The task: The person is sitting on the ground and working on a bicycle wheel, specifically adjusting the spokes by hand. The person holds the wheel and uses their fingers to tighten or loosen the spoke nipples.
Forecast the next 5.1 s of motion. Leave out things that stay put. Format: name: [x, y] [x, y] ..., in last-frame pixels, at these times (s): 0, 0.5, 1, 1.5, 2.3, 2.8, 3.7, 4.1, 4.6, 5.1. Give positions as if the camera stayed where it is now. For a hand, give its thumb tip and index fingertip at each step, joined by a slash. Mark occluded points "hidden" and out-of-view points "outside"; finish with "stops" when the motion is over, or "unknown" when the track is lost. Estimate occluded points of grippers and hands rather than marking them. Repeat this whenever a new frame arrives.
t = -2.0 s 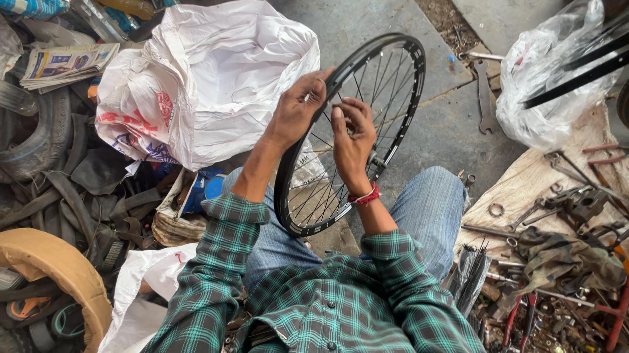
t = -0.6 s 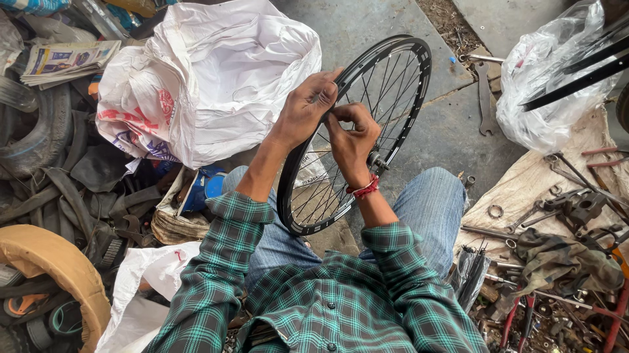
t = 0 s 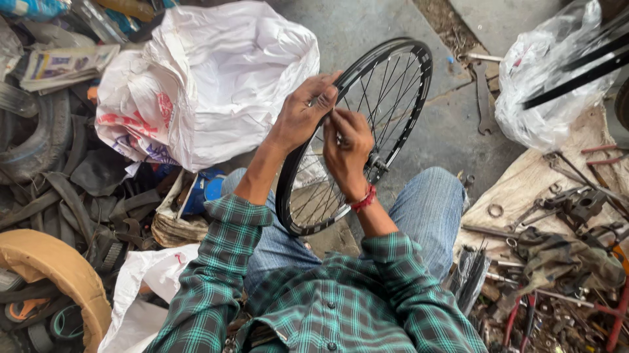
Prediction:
right hand: [328, 118]/[331, 111] [327, 118]/[332, 114] [331, 117]/[336, 116] [328, 115]/[335, 116] [334, 121]/[326, 118] [332, 119]/[325, 122] [314, 138]/[315, 129] [315, 136]/[319, 134] [314, 139]/[317, 131] [317, 136]/[321, 134]

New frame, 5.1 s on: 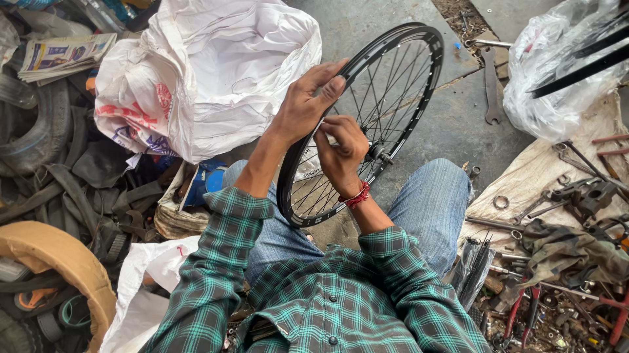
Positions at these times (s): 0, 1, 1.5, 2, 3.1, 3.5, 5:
black spoked bicycle wheel: [360, 125] [359, 124] [357, 124] [348, 135] [348, 141] [344, 145] [343, 139]
left hand: [341, 84]/[345, 62] [337, 82]/[343, 61] [335, 84]/[340, 64] [349, 95]/[340, 61] [353, 82]/[348, 57] [353, 88]/[349, 59] [338, 81]/[337, 58]
right hand: [319, 128]/[323, 125] [314, 131]/[316, 123] [314, 131]/[313, 126] [342, 99]/[331, 103] [349, 84]/[349, 83] [349, 90]/[348, 88] [338, 85]/[331, 78]

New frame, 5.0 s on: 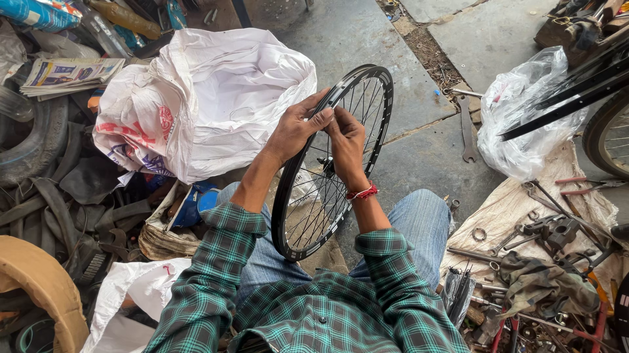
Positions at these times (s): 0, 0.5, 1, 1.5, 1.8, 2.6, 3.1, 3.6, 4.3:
right hand: [329, 116]/[324, 109] [335, 113]/[335, 115] [329, 133]/[325, 133] [329, 132]/[326, 132] [324, 131]/[326, 122] [323, 132]/[325, 127] [323, 134]/[327, 131] [323, 140]/[330, 130] [320, 132]/[321, 131]

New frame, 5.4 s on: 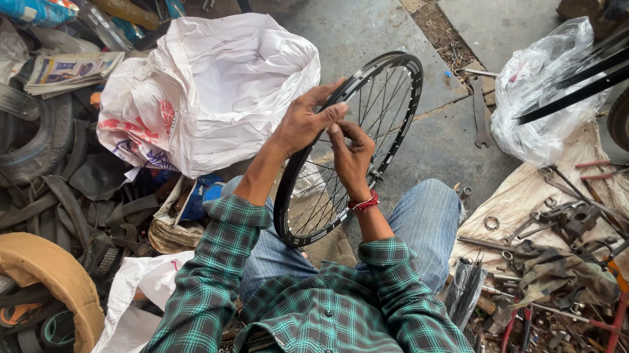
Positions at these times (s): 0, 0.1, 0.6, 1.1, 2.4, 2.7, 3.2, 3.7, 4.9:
right hand: [334, 125]/[330, 124] [336, 124]/[330, 128] [335, 126]/[329, 129] [335, 126]/[329, 128] [311, 143]/[309, 141] [312, 142]/[307, 139] [314, 145]/[316, 139] [312, 143]/[314, 136] [314, 143]/[311, 137]

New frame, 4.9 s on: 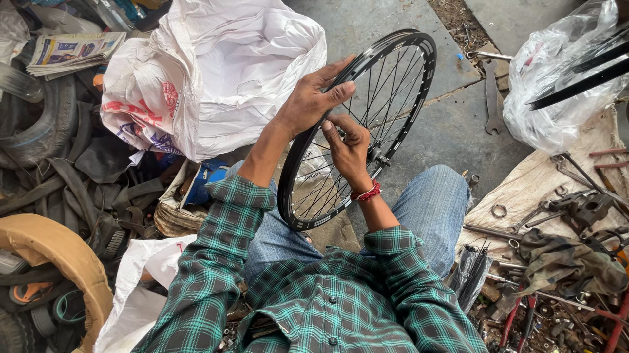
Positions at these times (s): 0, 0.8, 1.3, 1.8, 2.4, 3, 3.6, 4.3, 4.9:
black spoked bicycle wheel: [357, 129] [367, 129] [368, 125] [367, 123] [367, 124] [369, 123] [369, 123] [369, 124] [364, 127]
left hand: [351, 90]/[353, 60] [365, 94]/[371, 62] [366, 93]/[371, 58] [363, 91]/[367, 56] [365, 89]/[368, 56] [362, 87]/[369, 53] [359, 86]/[366, 54] [364, 88]/[370, 54] [369, 97]/[367, 65]
right hand: [323, 124]/[320, 118] [326, 149]/[330, 145] [321, 147]/[324, 150] [319, 145]/[321, 147] [319, 145]/[327, 141] [312, 158]/[313, 152] [308, 159]/[309, 154] [308, 160]/[310, 154] [368, 89]/[369, 90]

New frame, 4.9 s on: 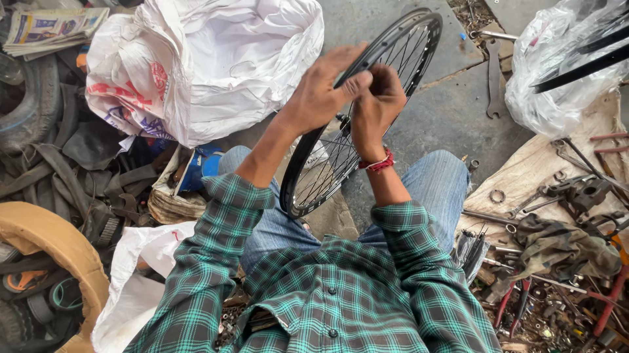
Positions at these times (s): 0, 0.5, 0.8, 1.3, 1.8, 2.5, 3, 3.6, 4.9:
left hand: [366, 81]/[363, 48] [361, 72]/[359, 42] [363, 73]/[363, 42] [357, 69]/[356, 40] [354, 74]/[355, 47] [343, 66]/[346, 64] [340, 65]/[345, 63] [340, 65]/[344, 58] [341, 66]/[346, 63]
right hand: [364, 73]/[366, 75] [356, 76]/[357, 72] [358, 71]/[363, 73] [355, 67]/[358, 69] [356, 72]/[358, 76] [348, 73]/[338, 69] [347, 74]/[337, 70] [339, 90]/[346, 82] [334, 92]/[338, 98]

